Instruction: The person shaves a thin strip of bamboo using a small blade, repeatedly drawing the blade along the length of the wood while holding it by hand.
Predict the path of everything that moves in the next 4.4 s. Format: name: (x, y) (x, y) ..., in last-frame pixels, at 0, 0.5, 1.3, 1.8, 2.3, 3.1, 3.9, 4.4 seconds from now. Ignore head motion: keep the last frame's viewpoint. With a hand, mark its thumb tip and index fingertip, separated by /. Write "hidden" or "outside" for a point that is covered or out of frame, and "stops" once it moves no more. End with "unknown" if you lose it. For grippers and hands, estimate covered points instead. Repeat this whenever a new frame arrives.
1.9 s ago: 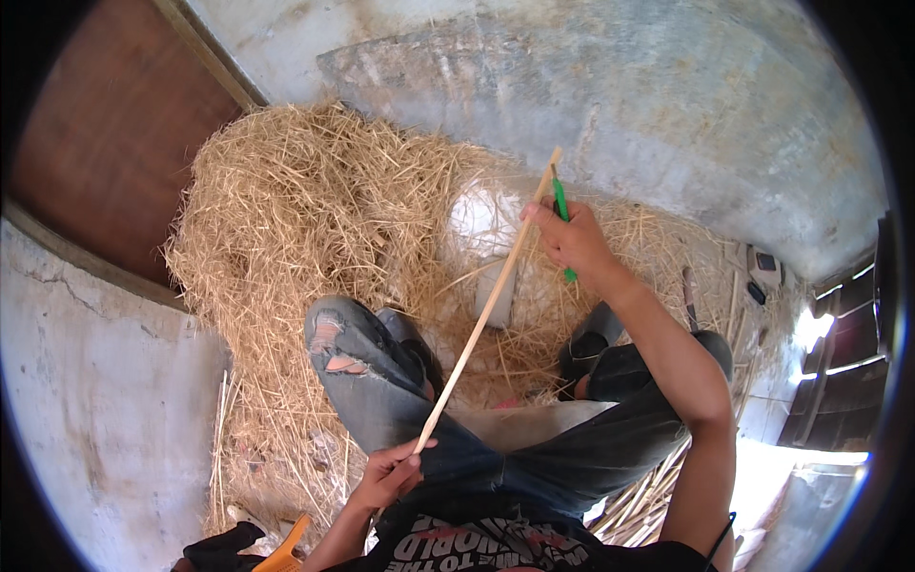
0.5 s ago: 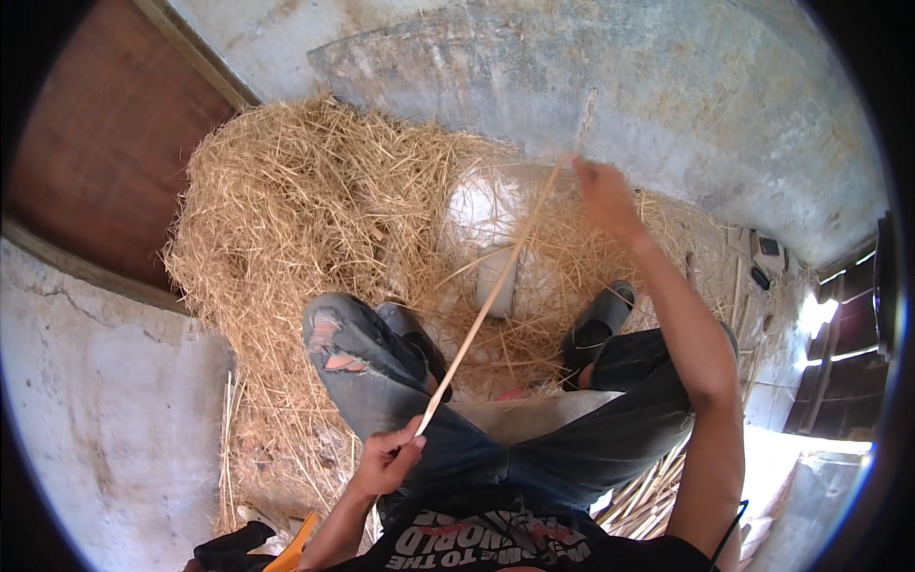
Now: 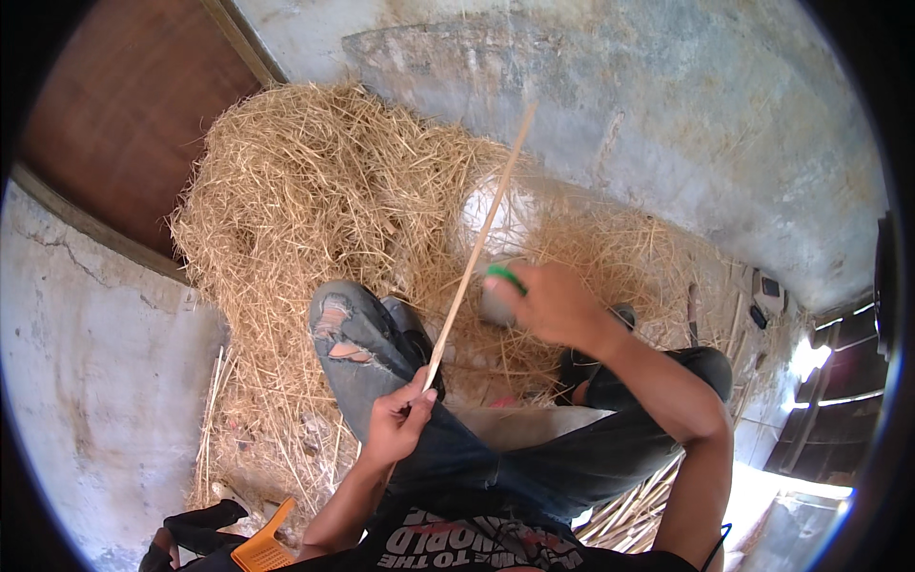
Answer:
thin bamboo strip: (456, 305) (471, 312) (466, 308) (471, 301) (457, 330) (475, 340) (485, 336) (459, 350)
green utility knife: (509, 280) (520, 270) (504, 283) (504, 291) (641, 183) (569, 215) (585, 214) (569, 229)
left hand: (434, 397)/(434, 370) (444, 396)/(447, 371) (429, 411)/(431, 384) (434, 403)/(441, 373) (400, 448)/(413, 427) (423, 436)/(441, 417) (420, 449)/(435, 426) (437, 418)/(447, 391)
right hand: (498, 283)/(517, 289) (504, 274)/(524, 289) (491, 293)/(501, 288) (497, 299)/(520, 299) (641, 155)/(635, 193) (559, 213)/(576, 241) (549, 208)/(548, 229) (535, 225)/(532, 237)

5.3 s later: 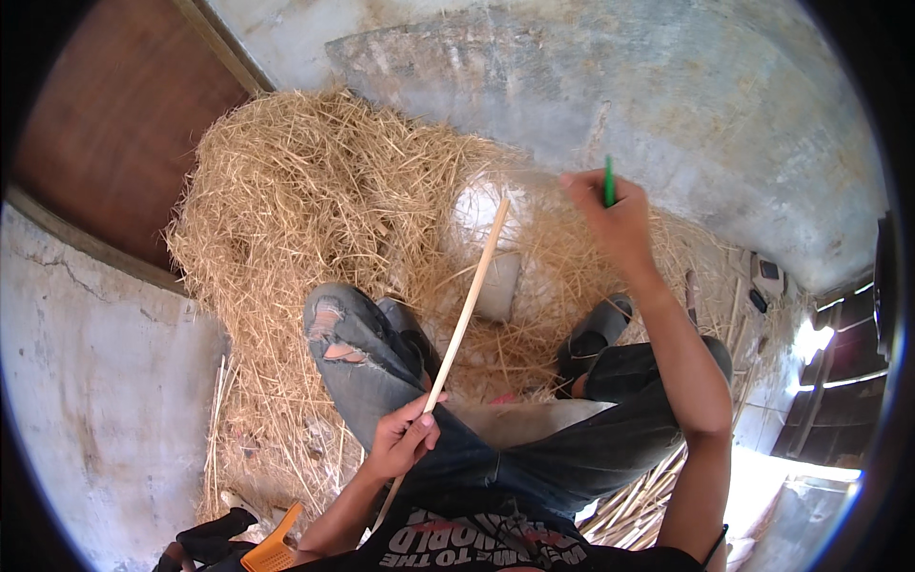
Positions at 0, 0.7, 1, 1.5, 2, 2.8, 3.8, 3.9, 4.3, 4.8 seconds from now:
thin bamboo strip: (449, 356) (486, 307) (461, 306) (462, 319) (485, 329) (441, 326) (463, 340) (465, 340) (467, 327) (470, 331)
green utility knife: (609, 189) (546, 231) (477, 335) (529, 236) (648, 150) (475, 314) (570, 207) (564, 214) (549, 224) (562, 200)
left hand: (429, 417)/(443, 394) (448, 390)/(464, 368) (443, 372)/(453, 347) (425, 401)/(434, 377) (409, 432)/(425, 411) (415, 392)/(434, 375) (413, 421)/(433, 408) (414, 420)/(433, 405) (418, 407)/(440, 393) (417, 408)/(444, 400)
right hand: (567, 183)/(568, 189) (519, 237)/(534, 249) (465, 342)/(499, 338) (510, 240)/(529, 250) (630, 138)/(636, 176) (468, 313)/(501, 318) (547, 203)/(560, 222) (537, 214)/(554, 231) (522, 226)/(539, 251) (539, 203)/(553, 232)

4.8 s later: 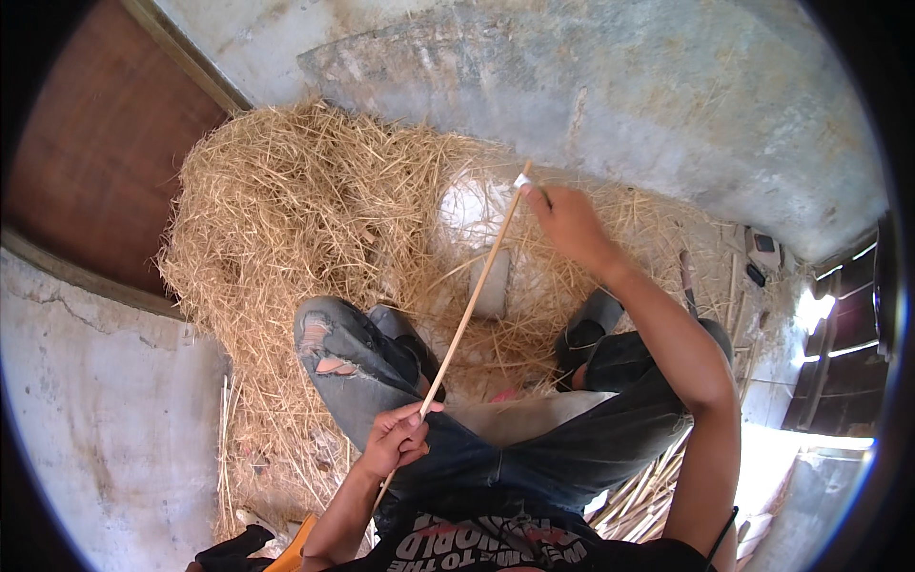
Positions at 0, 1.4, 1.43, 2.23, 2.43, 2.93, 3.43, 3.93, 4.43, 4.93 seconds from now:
thin bamboo strip: (459, 333) (469, 308) (469, 308) (454, 337) (445, 342) (488, 316) (431, 251) (435, 218) stops
green utility knife: (540, 193) (533, 232) (533, 232) (519, 224) (496, 260) (502, 218) (508, 170) (493, 155) (452, 182) (463, 194)
left hand: (412, 415)/(439, 405) (426, 384)/(464, 382) (428, 382)/(466, 374) (439, 403)/(444, 370) (432, 411)/(435, 377) (421, 440)/(437, 415) (413, 284)/(446, 262) (415, 248)/(447, 240) (407, 261)/(431, 247) (411, 257)/(442, 243)
right hand: (517, 199)/(535, 227) (500, 219)/(490, 230) (500, 220)/(491, 232) (501, 229)/(520, 236) (482, 267)/(502, 267) (599, 142)/(598, 162) (507, 175)/(503, 194) (478, 153)/(491, 171) (439, 181)/(459, 194) (429, 211)/(448, 211)

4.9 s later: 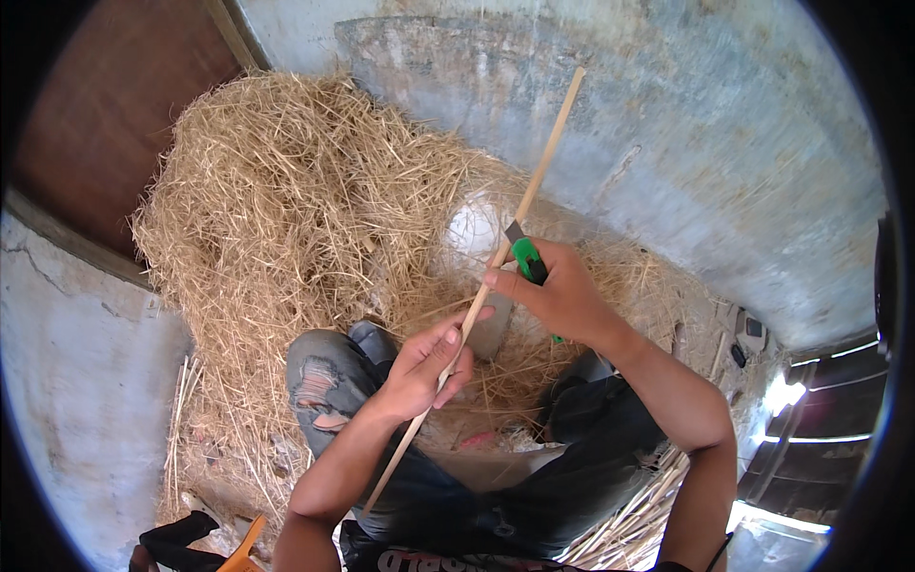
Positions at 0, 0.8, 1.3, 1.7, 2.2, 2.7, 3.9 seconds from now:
thin bamboo strip: (485, 289) (527, 255) (535, 227) (540, 228) (502, 262) (490, 258) (485, 261)
green utility knife: (532, 266) (576, 239) (555, 271) (561, 266) (520, 296) (503, 316) (561, 273)
left hand: (457, 329)/(489, 311) (471, 344)/(494, 335) (479, 352)/(487, 312) (486, 355)/(484, 311) (475, 345)/(483, 307) (465, 340)/(475, 303) (455, 355)/(466, 313)
right hand: (491, 279)/(506, 278) (536, 233)/(539, 236) (511, 293)/(515, 274) (519, 269)/(525, 277) (494, 307)/(507, 305) (486, 329)/(493, 317) (538, 281)/(550, 283)

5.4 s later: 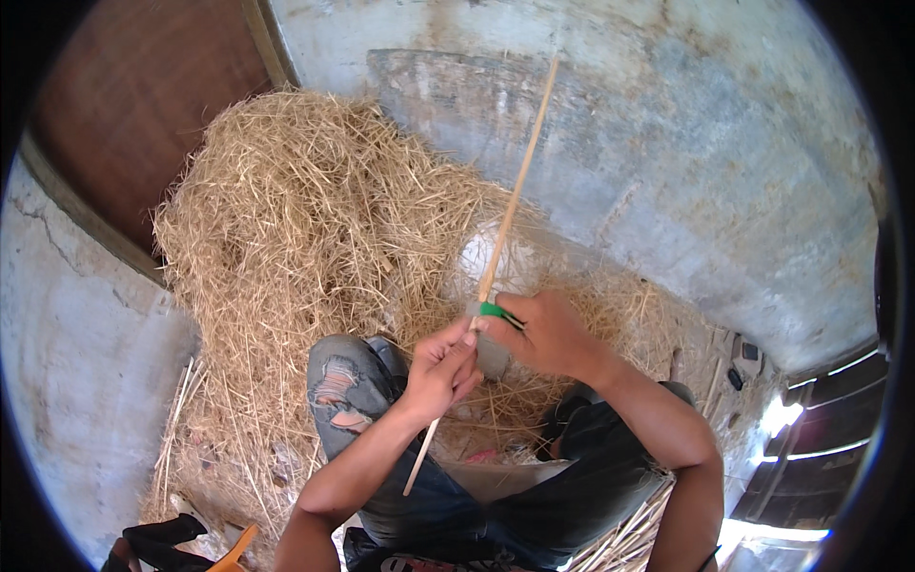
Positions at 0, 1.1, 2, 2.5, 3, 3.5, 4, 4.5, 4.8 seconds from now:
thin bamboo strip: (488, 279) (494, 298) (519, 286) (524, 335) (492, 306) (511, 317) (504, 345) (479, 333) (504, 330)
green utility knife: (500, 315) (516, 312) (535, 316) (640, 220) (647, 251) (534, 324) (543, 302) (550, 283) (536, 337)
left hand: (472, 336)/(484, 306) (477, 348)/(490, 320) (486, 355)/(499, 327) (473, 399)/(493, 371) (451, 386)/(462, 355) (476, 384)/(487, 352) (431, 444)/(452, 418) (435, 407)/(462, 398) (460, 408)/(480, 397)
right hand: (486, 323)/(505, 321) (502, 323)/(529, 324) (521, 326)/(536, 328) (635, 217)/(636, 226) (643, 250)/(642, 265) (527, 333)/(537, 325) (677, 305)/(689, 318) (539, 292)/(555, 297) (528, 347)/(537, 345)

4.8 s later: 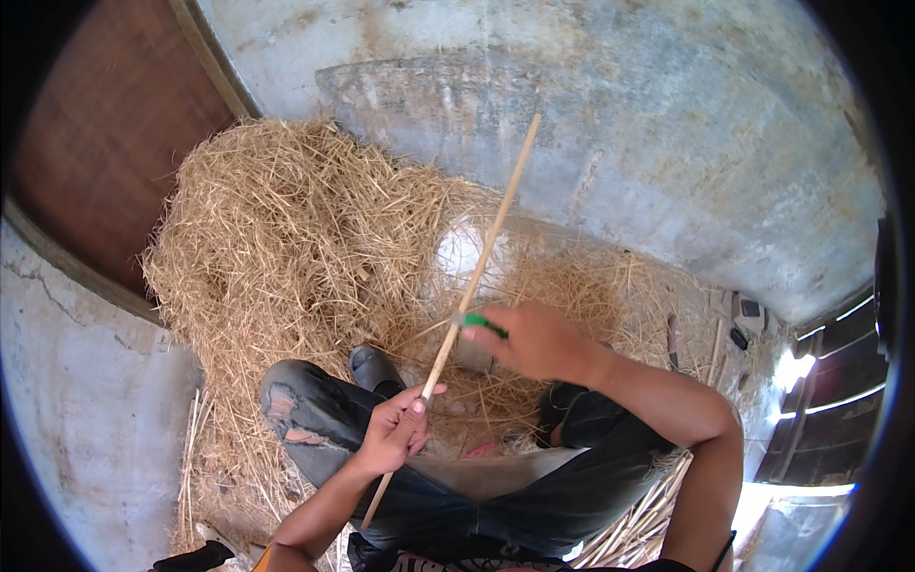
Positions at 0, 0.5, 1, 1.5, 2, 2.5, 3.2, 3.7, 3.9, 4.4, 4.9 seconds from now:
thin bamboo strip: (456, 322) (470, 368) (473, 367) (461, 375) (438, 375) (436, 389) (474, 364) (522, 343) (504, 320) (450, 278) (446, 285)
green utility knife: (485, 325) (586, 213) (613, 224) (522, 290) (480, 341) (595, 259) (534, 281) (614, 224) (554, 263) (516, 235) (470, 292)
left hand: (419, 402)/(443, 391) (409, 455)/(431, 443) (405, 478)/(423, 467) (432, 436)/(448, 420) (426, 416)/(443, 403) (405, 453)/(428, 443) (444, 419)/(471, 416) (451, 440)/(473, 437) (445, 422)/(473, 416) (434, 301)/(463, 294) (424, 310)/(447, 284)
right hand: (474, 335)/(489, 332) (570, 217)/(581, 231) (595, 202)/(590, 223) (490, 310)/(502, 317) (469, 354)/(491, 342) (583, 264)/(603, 267) (500, 283)/(506, 298) (590, 205)/(585, 235) (519, 263)/(524, 288) (490, 237)/(493, 253) (454, 303)/(474, 296)

